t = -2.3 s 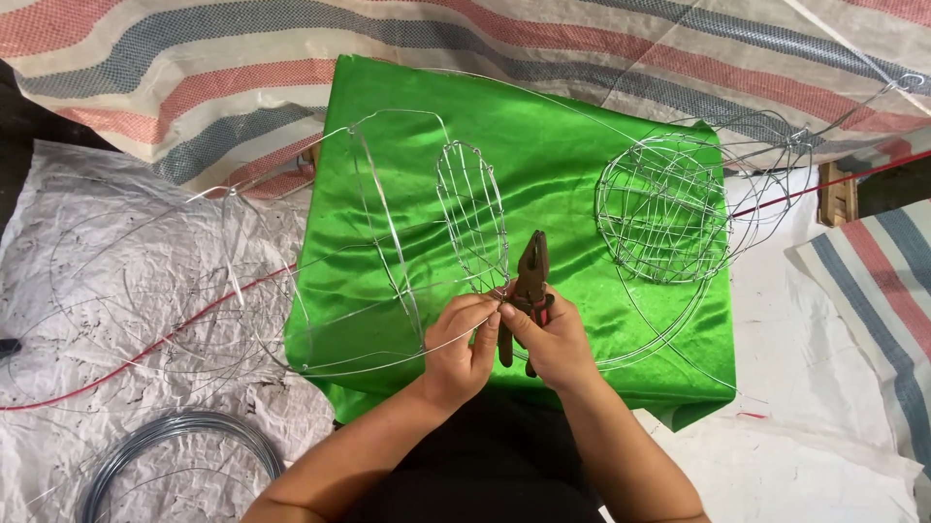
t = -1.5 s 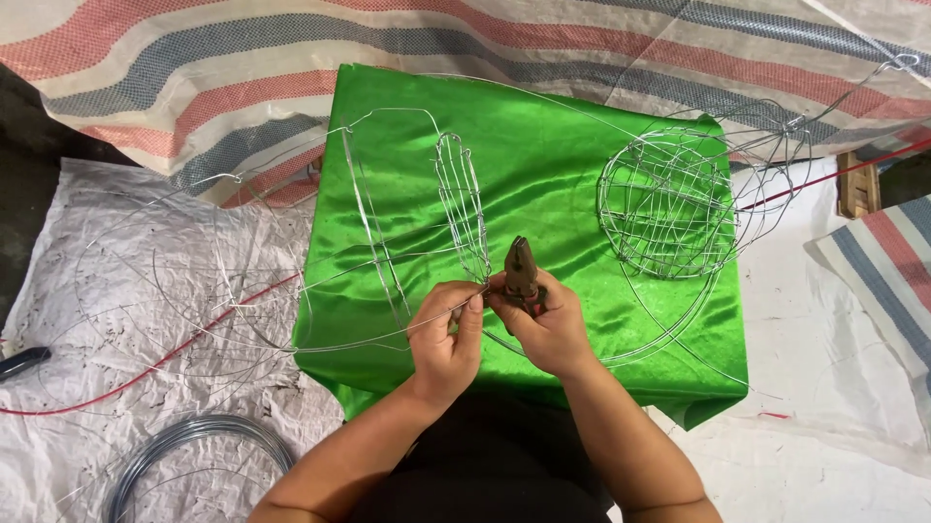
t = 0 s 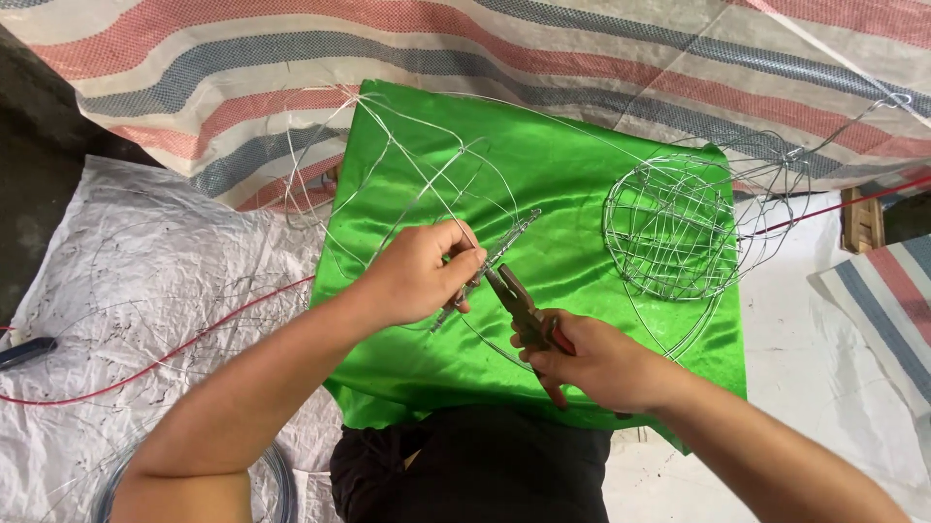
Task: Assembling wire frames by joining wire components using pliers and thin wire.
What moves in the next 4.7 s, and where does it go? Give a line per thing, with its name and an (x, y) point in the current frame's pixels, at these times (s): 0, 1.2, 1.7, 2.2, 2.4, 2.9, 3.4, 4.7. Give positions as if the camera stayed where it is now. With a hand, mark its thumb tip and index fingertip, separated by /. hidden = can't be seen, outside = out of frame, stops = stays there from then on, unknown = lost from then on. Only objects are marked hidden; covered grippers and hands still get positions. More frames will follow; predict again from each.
red-handled pliers: (535, 328) (554, 321) (557, 322) (557, 317) (560, 317) (559, 322) (564, 329) (567, 332)
open wire frame with rings and grid base: (425, 196) (424, 218) (425, 220) (424, 224) (429, 226) (429, 228) (432, 232) (431, 241)
long wire strand: (400, 150) (420, 114) (399, 117) (373, 157) (338, 195) (367, 160) (413, 120) (332, 167)
left hand: (473, 260)/(476, 275) (495, 276)/(492, 298) (502, 276)/(492, 305) (501, 272)/(492, 312) (504, 278)/(494, 316) (500, 280)/(493, 319) (498, 290)/(496, 334) (508, 294)/(498, 341)
right hand: (527, 357)/(527, 359) (553, 351)/(546, 317) (556, 351)/(545, 319) (558, 349)/(547, 322) (564, 348)/(551, 331) (567, 355)/(553, 332) (569, 359)/(558, 328) (566, 359)/(559, 317)

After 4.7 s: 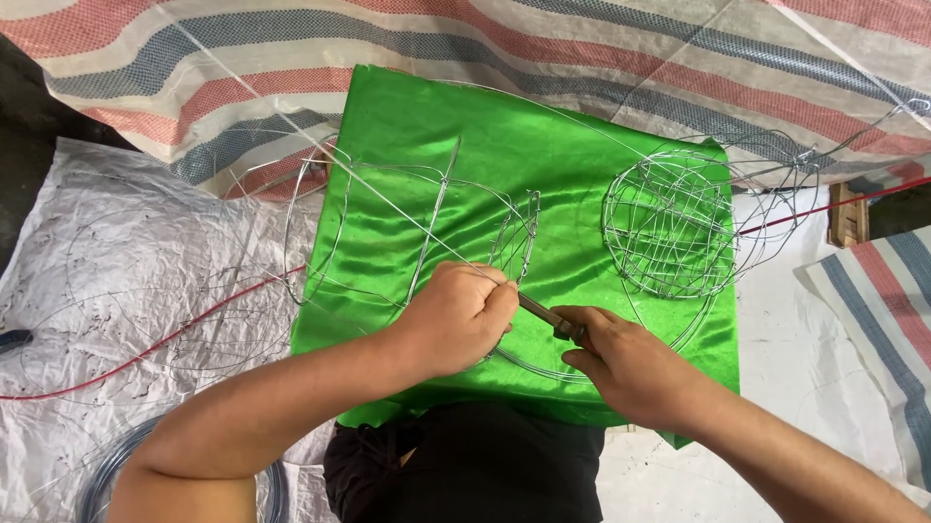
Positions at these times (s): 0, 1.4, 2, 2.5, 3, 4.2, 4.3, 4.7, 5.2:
red-handled pliers: (564, 325) (606, 325) (546, 264) (526, 289) (521, 289) (524, 295) (524, 298) (521, 338) (522, 353)
open wire frame with rings and grid base: (431, 232) (438, 238) (420, 220) (426, 237) (426, 238) (424, 242) (427, 241) (429, 242) (422, 251)
long wire strand: (327, 154) (387, 231) (313, 176) (300, 264) (294, 202) (309, 213) (303, 206) (324, 207) (345, 161)
left hand: (510, 288)/(498, 335) (507, 306)/(494, 351) (481, 303)/(458, 341) (460, 282)/(451, 290) (457, 299)/(463, 292) (453, 300)/(464, 293) (454, 304)/(464, 294) (467, 312)/(479, 305) (431, 257)/(441, 223)
right hand: (564, 352)/(556, 310) (617, 359)/(603, 330) (515, 280)/(517, 267) (504, 310)/(511, 292) (501, 312)/(508, 292) (508, 320)/(507, 297) (510, 321)/(511, 294) (491, 338)/(491, 320) (502, 326)/(494, 331)

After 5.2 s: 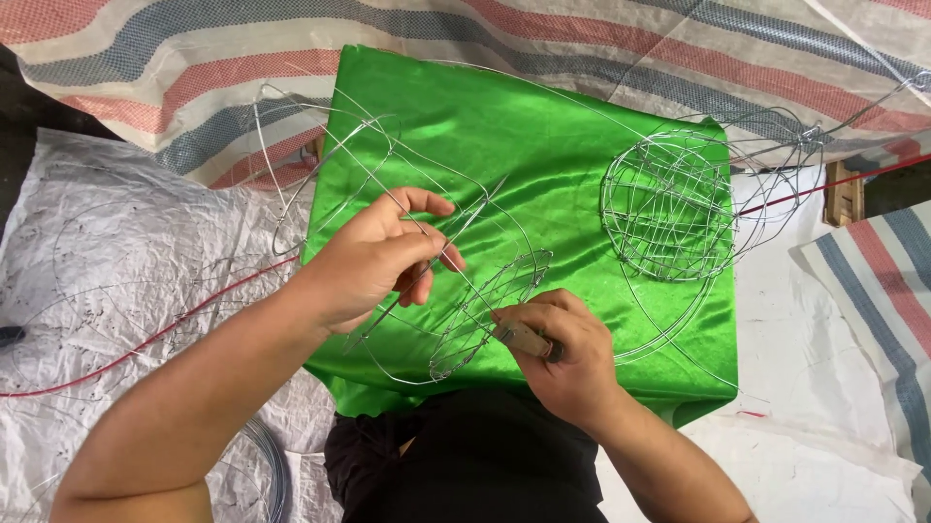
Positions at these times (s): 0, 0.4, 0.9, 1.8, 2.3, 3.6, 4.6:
red-handled pliers: (529, 341) (557, 335) (568, 345) (557, 306) (573, 308) (588, 336) (540, 376)
open wire frame with rings and grid base: (425, 240) (425, 242) (423, 234) (431, 242) (440, 243) (451, 234) (444, 242)
long wire strand: (342, 148) (338, 151) (346, 152) (314, 196) (339, 188) (348, 158) (352, 164)
left hand: (434, 246)/(444, 210) (432, 249)/(452, 215) (442, 256)/(455, 241) (441, 253)/(456, 252) (427, 237)/(446, 222) (437, 242)/(447, 229) (455, 262)/(456, 249)
right hand: (508, 315)/(500, 320) (511, 326)/(522, 323) (561, 379)/(547, 344) (516, 320)/(552, 328) (528, 323)/(535, 313) (558, 358)/(558, 346) (539, 410)/(528, 374)

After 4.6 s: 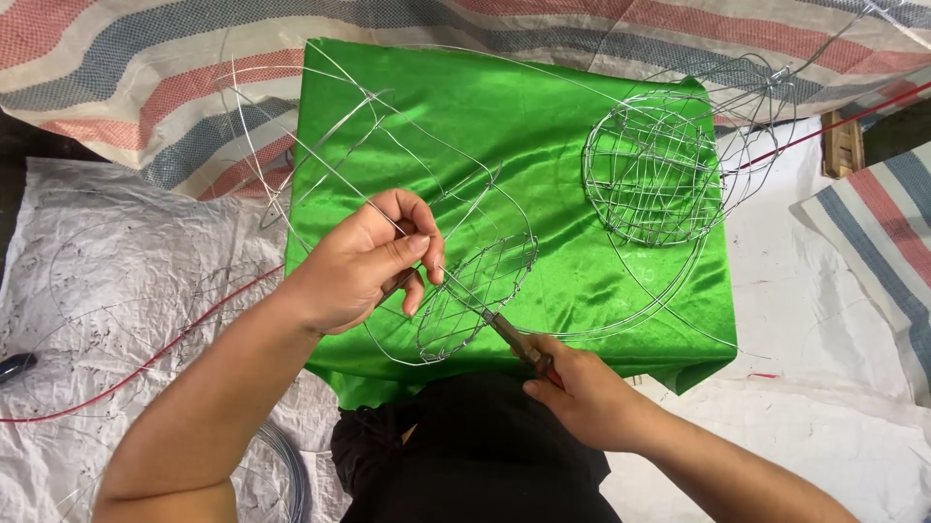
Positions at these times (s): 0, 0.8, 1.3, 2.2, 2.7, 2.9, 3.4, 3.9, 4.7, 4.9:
red-handled pliers: (529, 353) (528, 348) (528, 344) (532, 288) (591, 266) (580, 274) (544, 260) (559, 275) stops
open wire frame with rings and grid base: (419, 225) (417, 221) (416, 220) (411, 212) (457, 119) (422, 115) (411, 155) (417, 147) stops
long wire strand: (308, 151) (305, 158) (302, 158) (310, 134) (342, 58) (257, 143) (321, 131) (392, 84) (470, 74) (493, 51)
left hand: (426, 244)/(426, 230) (431, 253)/(432, 243) (427, 246)/(428, 237) (428, 219)/(433, 203) (483, 264)/(516, 260) (447, 258)/(457, 269) (439, 277)/(442, 286) (451, 270)/(425, 283) (416, 257)/(420, 252) (431, 246)/(444, 254)
right hand: (532, 388)/(520, 353) (533, 380)/(518, 352) (536, 378)/(517, 343) (500, 295)/(515, 295) (537, 281)/(544, 264) (563, 301)/(576, 295) (533, 284)/(532, 246) (467, 289)/(462, 263) (449, 233)/(446, 237) (443, 242)/(446, 246)

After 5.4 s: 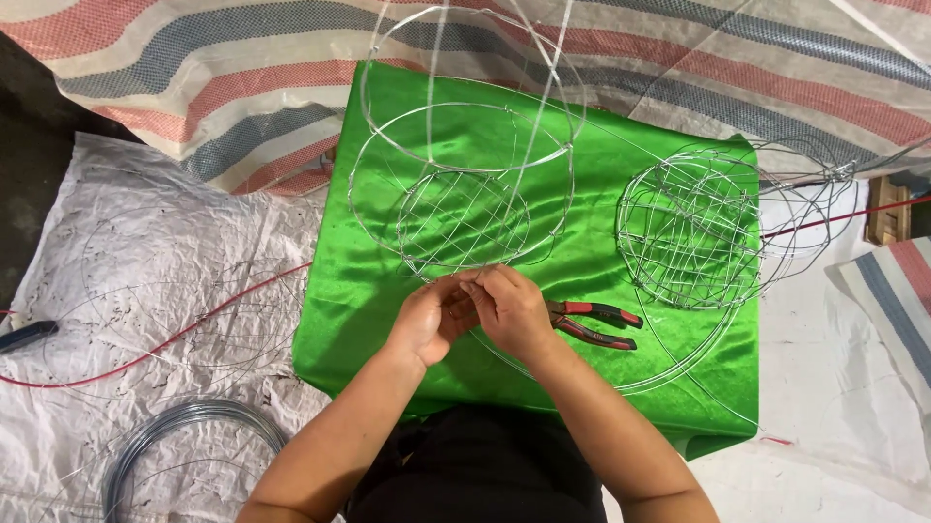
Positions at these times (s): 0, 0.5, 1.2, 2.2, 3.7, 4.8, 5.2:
red-handled pliers: (582, 320) (563, 314) (549, 356) (503, 341) (532, 341) (534, 346) (530, 359)
open wire frame with rings and grid base: (463, 174) (446, 184) (459, 187) (441, 198) (476, 204) (490, 213) (492, 210)
long wire strand: (544, 102) (366, 138) (518, 156) (452, 430) (471, 448) (468, 454) (466, 454)
left hand: (459, 273)/(465, 281) (452, 282)/(452, 285) (448, 288)/(450, 286) (446, 297)/(452, 295) (442, 299)/(469, 304) (466, 314)/(472, 324) (465, 308)/(470, 324)
right hand: (459, 280)/(471, 287) (562, 332)/(574, 299) (552, 378)/(565, 381) (525, 345)/(496, 340) (546, 348)/(517, 321) (552, 350)/(521, 329) (554, 363)/(518, 344)

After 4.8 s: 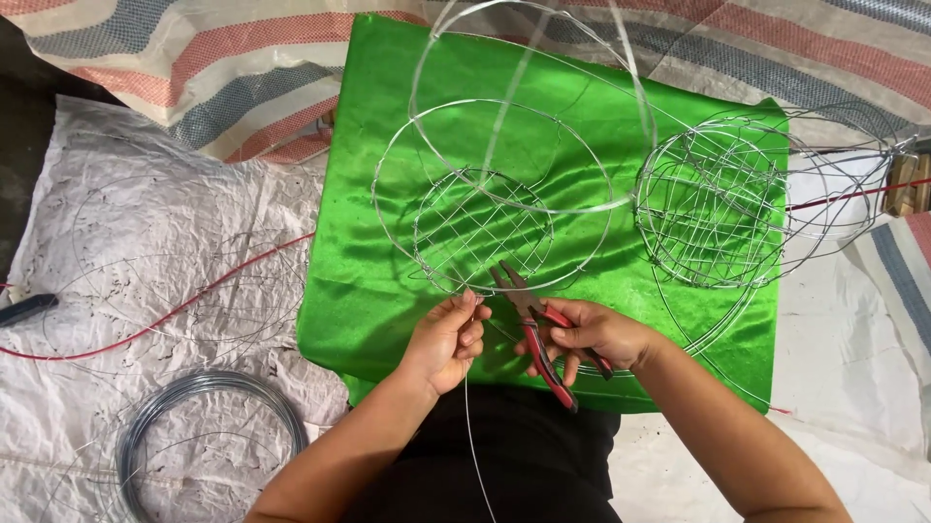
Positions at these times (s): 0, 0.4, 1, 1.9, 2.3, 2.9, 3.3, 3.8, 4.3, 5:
red-handled pliers: (540, 325) (535, 339) (532, 336) (519, 312) (523, 310) (543, 294) (536, 296) (588, 281) (576, 272) (603, 298)
open wire frame with rings and grid base: (495, 182) (497, 179) (499, 179) (494, 180) (503, 186) (473, 191) (480, 195) (506, 186) stops
long wire strand: (470, 433) (468, 435) (460, 434) (453, 427) (452, 425) (458, 434) (459, 434) (454, 440) (392, 404) (433, 360)
left hand: (468, 291)/(475, 301) (467, 285)/(473, 301) (466, 285)/(468, 308) (461, 286)/(467, 309) (468, 290)/(472, 312) (467, 285)/(475, 307) (468, 287)/(476, 306) (487, 296)/(481, 308) (491, 303)/(496, 312) (492, 301)/(487, 313)
right hand: (558, 329)/(525, 306) (559, 342)/(522, 321) (550, 352)/(515, 321) (563, 328)/(522, 299) (573, 319)/(530, 298) (571, 288)/(523, 277) (580, 294)/(533, 282) (628, 289)/(591, 272) (616, 289)/(571, 255) (533, 307)/(506, 297)

